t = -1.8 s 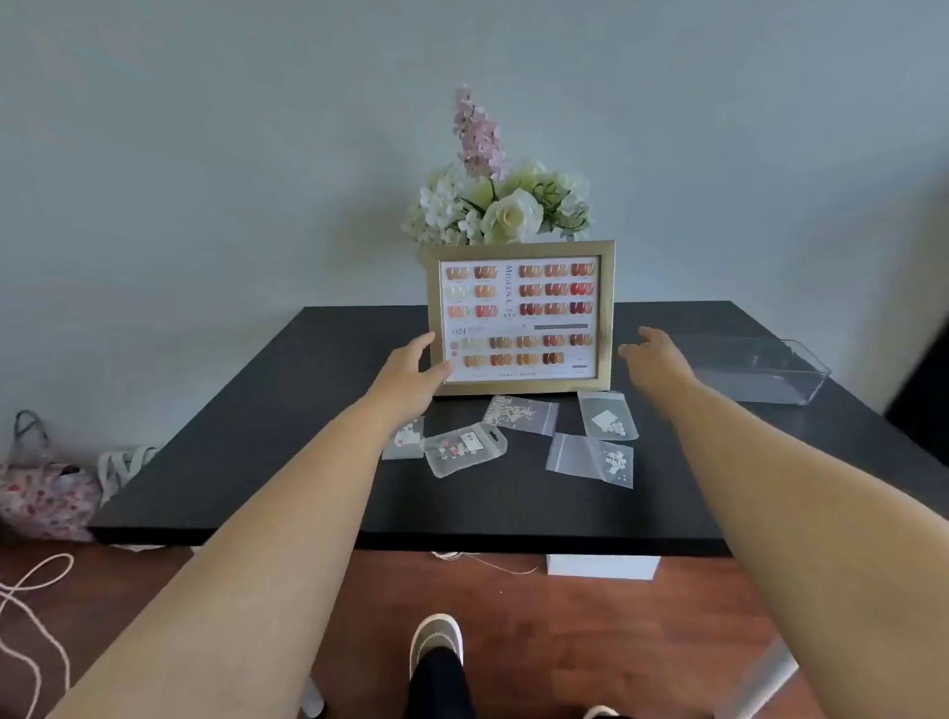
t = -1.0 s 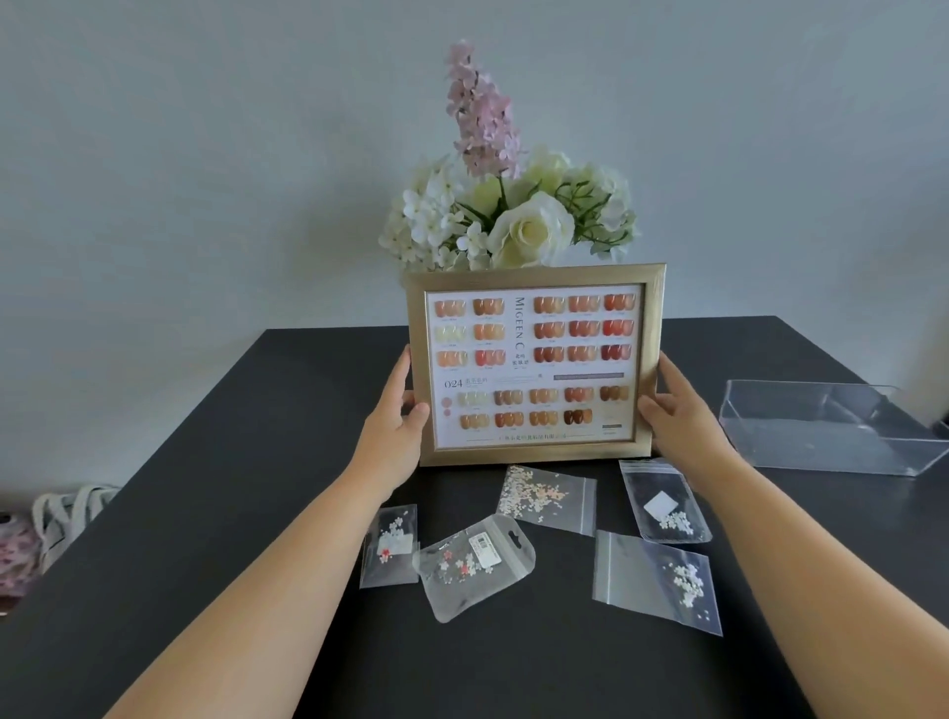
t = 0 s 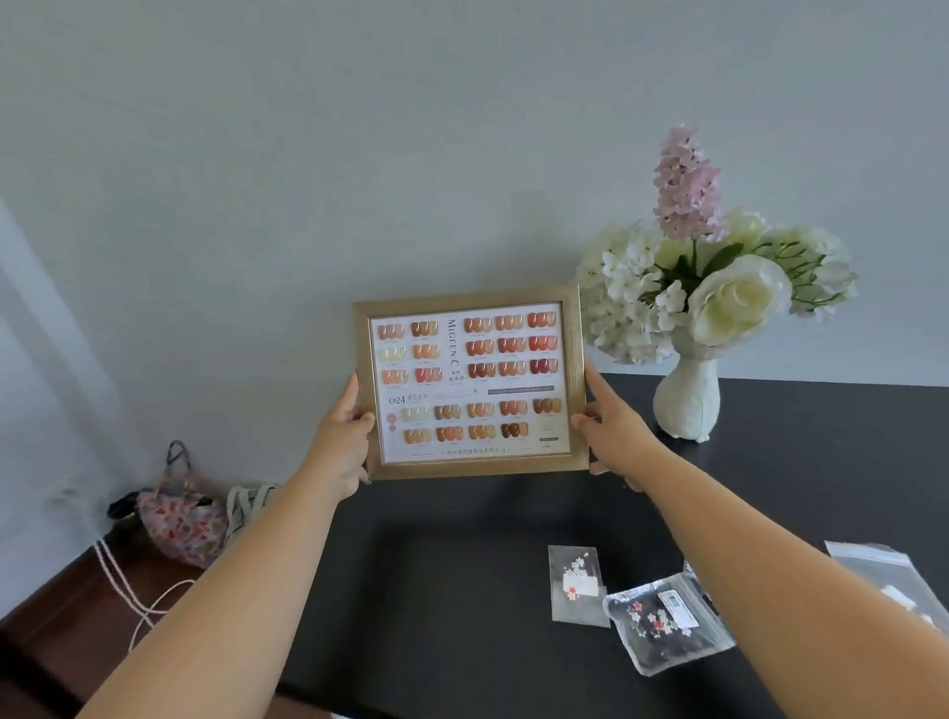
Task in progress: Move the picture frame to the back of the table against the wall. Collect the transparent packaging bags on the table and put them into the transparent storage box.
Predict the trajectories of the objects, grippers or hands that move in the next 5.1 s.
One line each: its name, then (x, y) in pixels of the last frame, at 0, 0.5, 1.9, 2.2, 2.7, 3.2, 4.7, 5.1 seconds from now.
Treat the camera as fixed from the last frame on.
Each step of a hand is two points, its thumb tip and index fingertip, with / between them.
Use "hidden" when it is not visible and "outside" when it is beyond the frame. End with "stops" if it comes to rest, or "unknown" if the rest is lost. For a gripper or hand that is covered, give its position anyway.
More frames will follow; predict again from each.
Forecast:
gold picture frame with nail color chart: (472, 384) (470, 350) (512, 339) stops
small clear bag with white label and colored charms: (577, 584) (577, 584) (577, 584) (577, 584) (577, 584) (577, 584) (519, 541) (720, 517)
clear zip bag with glittery sequins: (723, 566) (723, 566) (723, 566) (723, 566) (723, 566) (723, 566) (738, 544) (881, 511)
left hand: (378, 407)/(367, 369) (398, 373)/(384, 354) (456, 367)/(437, 336) (459, 378)/(441, 343) (457, 398)/(436, 365) (480, 428)/(459, 391) (525, 556)/(490, 490) (728, 527)/(720, 470)
right hand: (577, 415)/(581, 354) (553, 375)/(557, 329) (587, 371)/(598, 373) (587, 377)/(595, 373) (578, 394)/(594, 358) (593, 420)/(603, 386) (756, 563)/(729, 511) (892, 521)/(894, 504)

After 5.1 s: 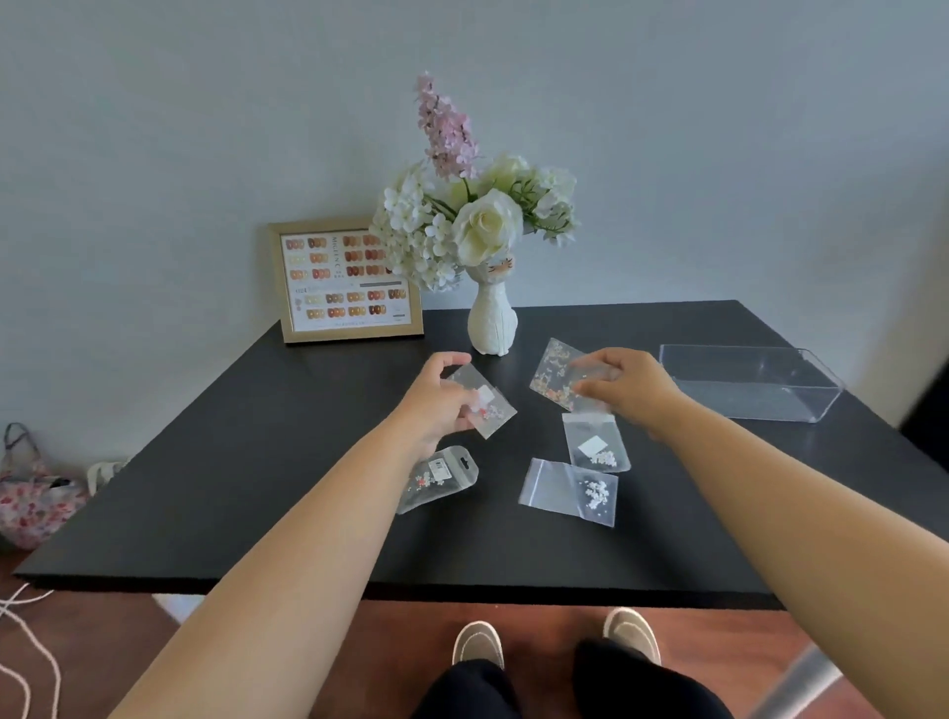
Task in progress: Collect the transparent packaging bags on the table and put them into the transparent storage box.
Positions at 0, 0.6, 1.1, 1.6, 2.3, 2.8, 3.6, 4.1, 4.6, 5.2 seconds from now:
small clear bag with white label and colored charms: (482, 400) (684, 360) (714, 393) (711, 403) (711, 403) (711, 403) hidden hidden hidden hidden
clear zip bag with glittery sequins: (571, 377) (784, 332) (773, 394) (759, 402) (759, 402) (759, 402) hidden hidden hidden hidden
clear pouch with white label and white charms: (595, 442) (595, 442) (595, 442) (595, 442) (595, 442) (600, 439) (696, 366) (767, 364) (778, 380) hidden
clear zip bag with white beads: (569, 491) (569, 491) (569, 491) (569, 491) (569, 491) (555, 499) (579, 443) (690, 376) (732, 365) hidden
left hand: (477, 403)/(472, 362) (669, 333)/(680, 316) (708, 342)/(712, 345) (691, 370)/(696, 376) (575, 465)/(567, 446) (545, 519)/(542, 460) (566, 446)/(576, 442) (679, 354)/(715, 353) (718, 336)/(748, 334) (569, 398)/(579, 376)
right hand: (576, 383)/(575, 370) (814, 331)/(796, 318) (804, 358)/(756, 347) (803, 379)/(774, 356) (610, 429)/(618, 394) (604, 463)/(607, 402) (725, 388)/(735, 321) (826, 351)/(793, 348) (818, 371)/(786, 356) (778, 391)/(751, 376)

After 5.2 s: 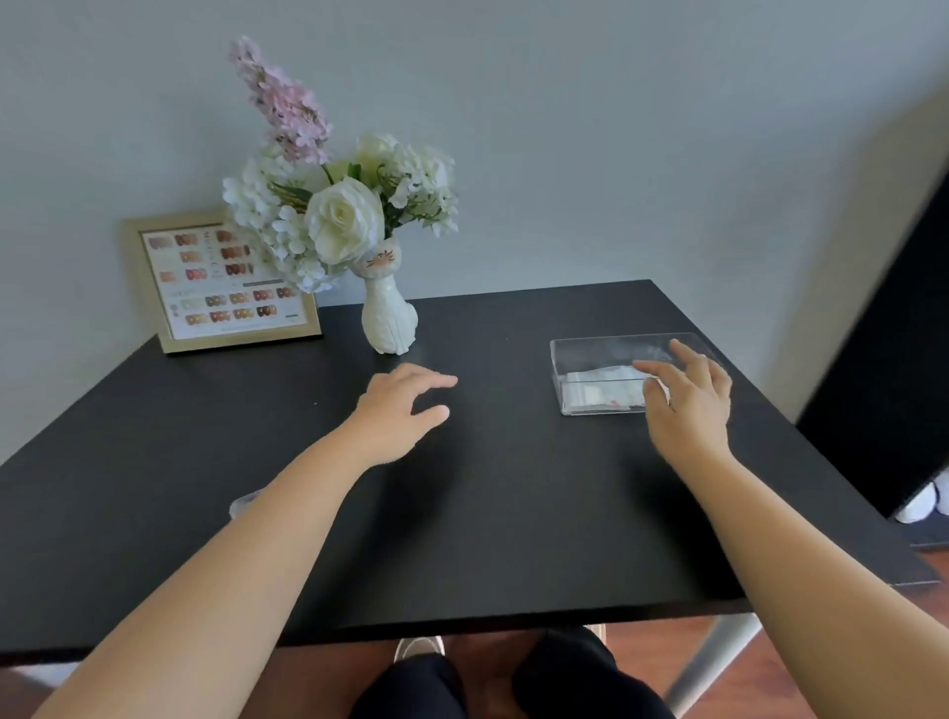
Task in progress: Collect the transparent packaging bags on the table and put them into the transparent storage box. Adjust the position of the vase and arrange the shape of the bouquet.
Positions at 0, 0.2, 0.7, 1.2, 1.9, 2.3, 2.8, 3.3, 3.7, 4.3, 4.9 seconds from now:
rounded clear pouch with colored charms: (245, 506) (245, 506) (289, 507) (408, 445) (599, 331) (614, 390) stops
bouquet of white and pink flowers: (335, 203) (335, 203) (335, 203) (335, 203) (335, 203) (335, 203) (335, 203) (335, 203) (335, 203) (349, 203) (362, 200)
left hand: (443, 405)/(456, 379) (331, 468)/(338, 435) (301, 517)/(292, 476) (405, 448)/(396, 409) (582, 329)/(576, 317) (575, 356)/(567, 339) (574, 399)/(582, 394) (441, 408)/(437, 384) (370, 405)/(368, 388) (378, 337)/(365, 315) (385, 334)/(369, 308)
right hand: (657, 382)/(633, 367) (645, 396)/(629, 374) (644, 404)/(634, 372) (646, 408)/(634, 371) (675, 402)/(679, 363) (699, 402)/(719, 363) (692, 402)/(710, 365) (604, 418)/(579, 396) (438, 381)/(430, 360) (411, 332)/(419, 307) (410, 332)/(418, 307)

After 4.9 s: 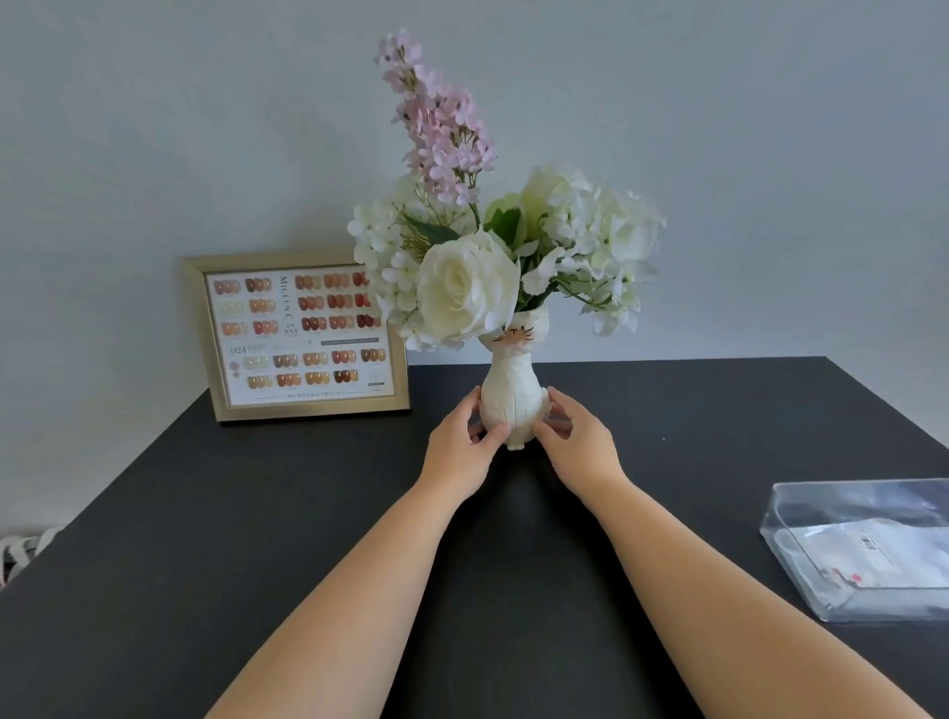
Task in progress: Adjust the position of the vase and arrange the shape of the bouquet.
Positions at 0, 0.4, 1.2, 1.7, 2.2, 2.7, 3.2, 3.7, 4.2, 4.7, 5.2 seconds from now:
white ceramic vase: (513, 390) (521, 371) (527, 377) stops
bouquet of white and pink flowers: (501, 252) (510, 242) (521, 246) (520, 228) (535, 182) (529, 189) (528, 196) (516, 182) (504, 197) (504, 205) (502, 213)
left hand: (507, 425)/(481, 384) (515, 404)/(489, 367) (514, 377)/(480, 355) (449, 265)/(422, 240) (512, 200)/(430, 148) (549, 259)/(455, 178) (524, 265)/(446, 191) (499, 234)/(413, 145) (562, 341)/(530, 241) (541, 286)/(541, 255) (523, 263)/(523, 251)
right hand: (539, 423)/(546, 388) (544, 402)/(552, 371) (562, 387)/(572, 357) (549, 263)/(563, 236) (569, 197)/(580, 179) (553, 213)/(561, 223) (574, 259)/(565, 242) (590, 168)/(607, 74) (564, 171)/(535, 120) (549, 160)/(525, 152) (574, 200)/(570, 202)

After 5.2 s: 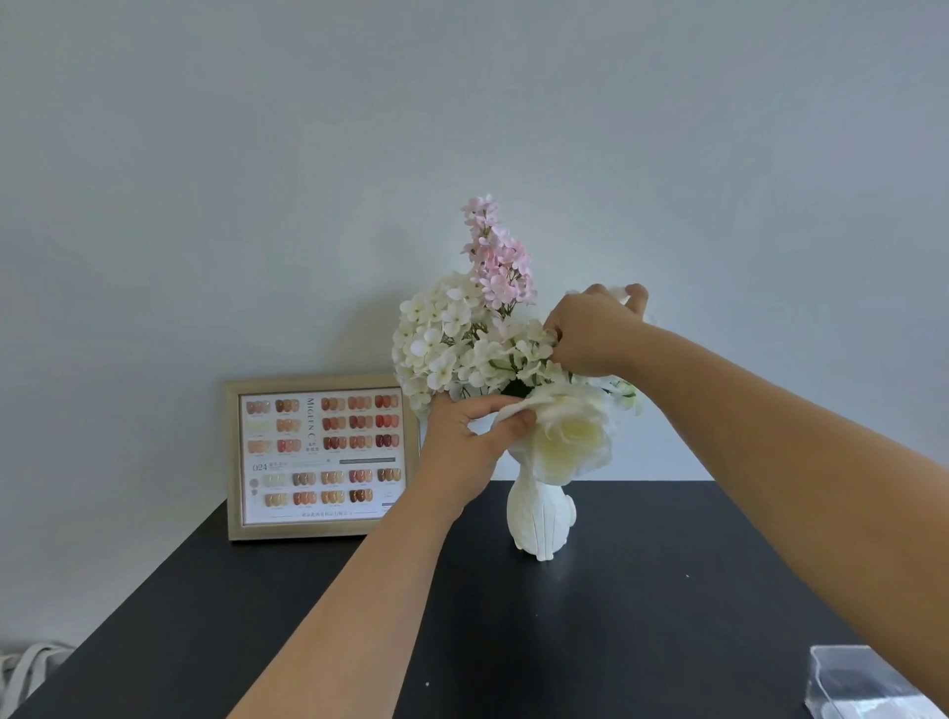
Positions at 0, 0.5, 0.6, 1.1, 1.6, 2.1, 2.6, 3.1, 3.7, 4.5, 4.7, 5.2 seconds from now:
bouquet of white and pink flowers: (515, 353) (518, 350) (520, 352) (522, 353) (518, 353) (520, 359) (511, 364) (532, 361) (529, 364) (524, 371) stops
left hand: (534, 408)/(534, 396) (520, 400)/(529, 385) (517, 405)/(526, 393) (530, 398)/(530, 399) (519, 384)/(519, 393) (513, 424)/(517, 409) (439, 389)/(411, 348) (476, 374)/(459, 332) (501, 395)/(497, 370) (459, 355)/(446, 333) (475, 345)/(462, 324) (482, 350)/(472, 334)
right hand: (580, 348)/(576, 352) (541, 343)/(548, 337) (582, 267)/(567, 245) (624, 324)/(640, 316) (602, 363)/(602, 348) (551, 263)/(548, 241) (513, 317)/(528, 317) (566, 261)/(576, 255) (568, 290)/(566, 278) (538, 314)/(542, 292) (550, 321)/(532, 309) (552, 316)/(535, 308)

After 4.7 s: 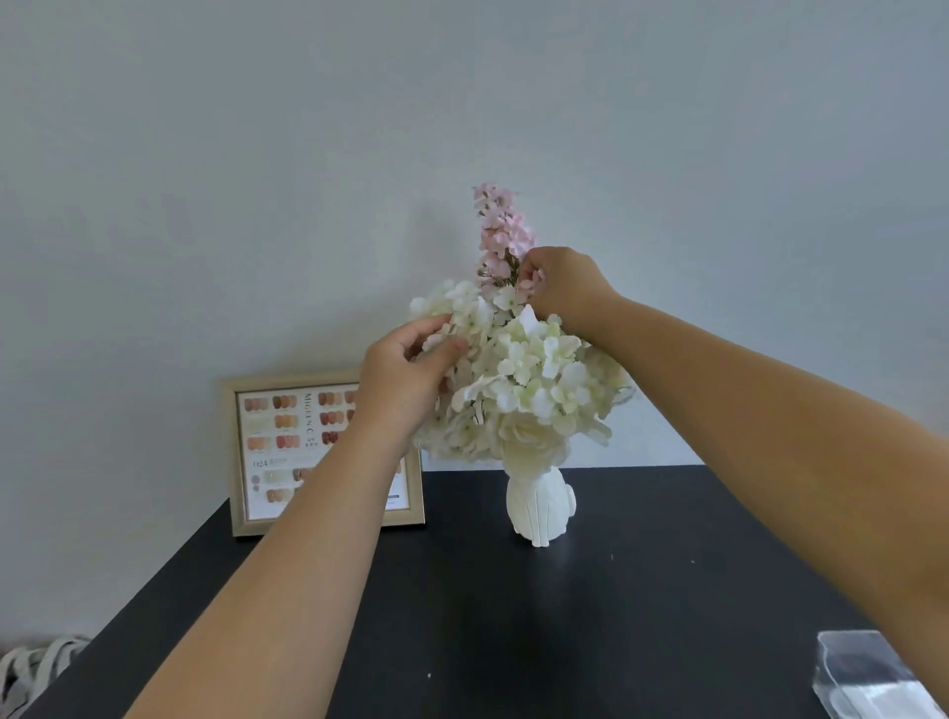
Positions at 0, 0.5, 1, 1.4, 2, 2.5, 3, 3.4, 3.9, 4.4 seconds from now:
left hand: (466, 334)/(452, 313) (474, 339)/(463, 323) (398, 348)/(395, 326) (427, 352)/(416, 327) (472, 358)/(461, 298) (471, 359)/(451, 302) (479, 351)/(458, 293) (450, 364)/(437, 304) (459, 378)/(455, 302) (456, 378)/(450, 306)
right hand: (544, 307)/(525, 295) (546, 301)/(529, 294) (636, 269)/(638, 277) (612, 321)/(598, 330) (557, 326)/(556, 307) (553, 219)/(574, 214) (524, 306)/(544, 315) (594, 346)/(590, 328) (593, 338)/(590, 341) (606, 286)/(605, 280)

